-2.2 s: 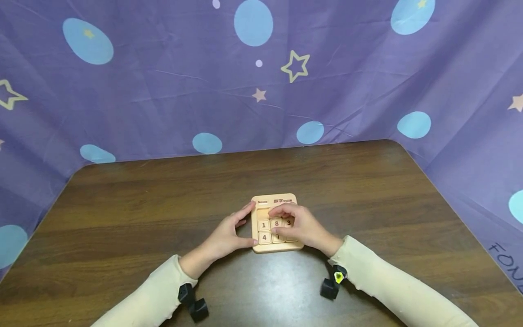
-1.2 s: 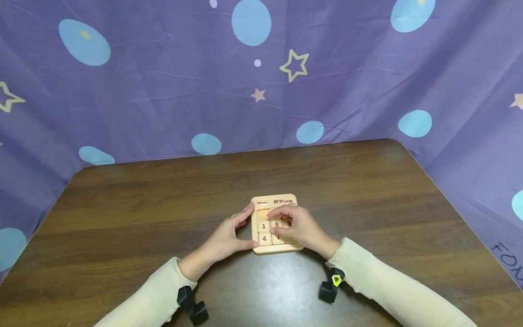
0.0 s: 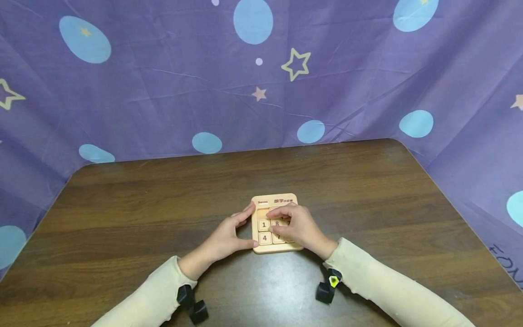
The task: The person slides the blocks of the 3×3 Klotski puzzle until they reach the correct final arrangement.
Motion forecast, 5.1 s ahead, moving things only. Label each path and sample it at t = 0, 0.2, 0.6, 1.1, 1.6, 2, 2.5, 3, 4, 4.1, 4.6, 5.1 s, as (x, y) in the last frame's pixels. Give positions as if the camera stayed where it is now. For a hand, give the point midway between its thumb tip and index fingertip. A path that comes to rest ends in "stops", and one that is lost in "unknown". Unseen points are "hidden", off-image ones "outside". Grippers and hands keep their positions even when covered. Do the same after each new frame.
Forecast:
wooden number 1 tile: (264, 225) (264, 225) (264, 224) (265, 224) (264, 222) (264, 220) (264, 218) (264, 214) stops
right hand: (263, 223) (263, 222) (262, 222) (261, 222) (260, 220) (260, 219) (260, 216) (260, 213) (264, 219) (265, 222) (264, 234) (264, 237)

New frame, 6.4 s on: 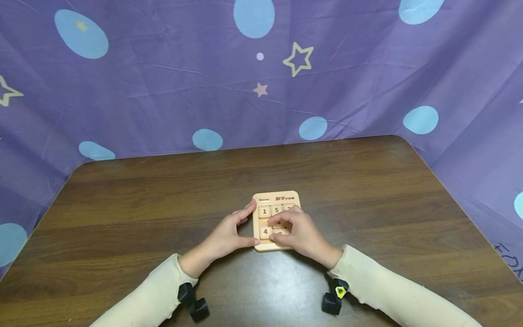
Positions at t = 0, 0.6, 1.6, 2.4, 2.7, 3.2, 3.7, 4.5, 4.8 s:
right hand: (264, 232) (263, 229) (263, 224) (265, 223) (269, 226) (274, 231) (281, 236) stops

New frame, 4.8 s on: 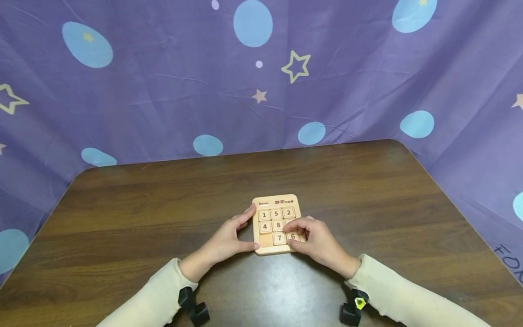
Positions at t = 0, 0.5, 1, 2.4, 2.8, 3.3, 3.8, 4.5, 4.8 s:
wooden number 7 tile: (279, 238) (277, 238) (273, 238) (267, 239) stops
right hand: (280, 237) (278, 238) (274, 238) (270, 237) (276, 230) stops

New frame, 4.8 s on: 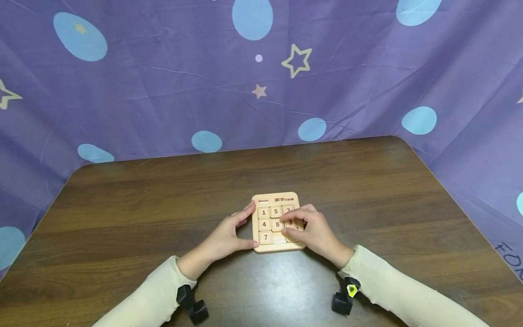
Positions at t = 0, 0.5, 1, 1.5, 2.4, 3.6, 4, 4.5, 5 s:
wooden number 8 tile: (277, 224) (278, 228) (278, 231) (279, 231) (279, 237) stops
right hand: (275, 226) (277, 229) (278, 233) (278, 231) (277, 237) (275, 213) (274, 213) (273, 215) (274, 219)

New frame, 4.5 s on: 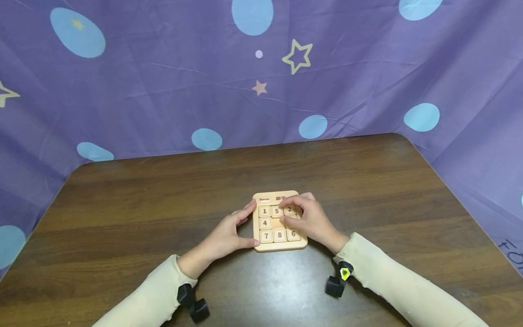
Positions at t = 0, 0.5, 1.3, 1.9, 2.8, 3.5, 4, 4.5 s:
wooden number 5 tile: (277, 212) (277, 217) (278, 222) stops
right hand: (274, 213) (274, 218) (275, 222) (275, 220) (289, 209) stops

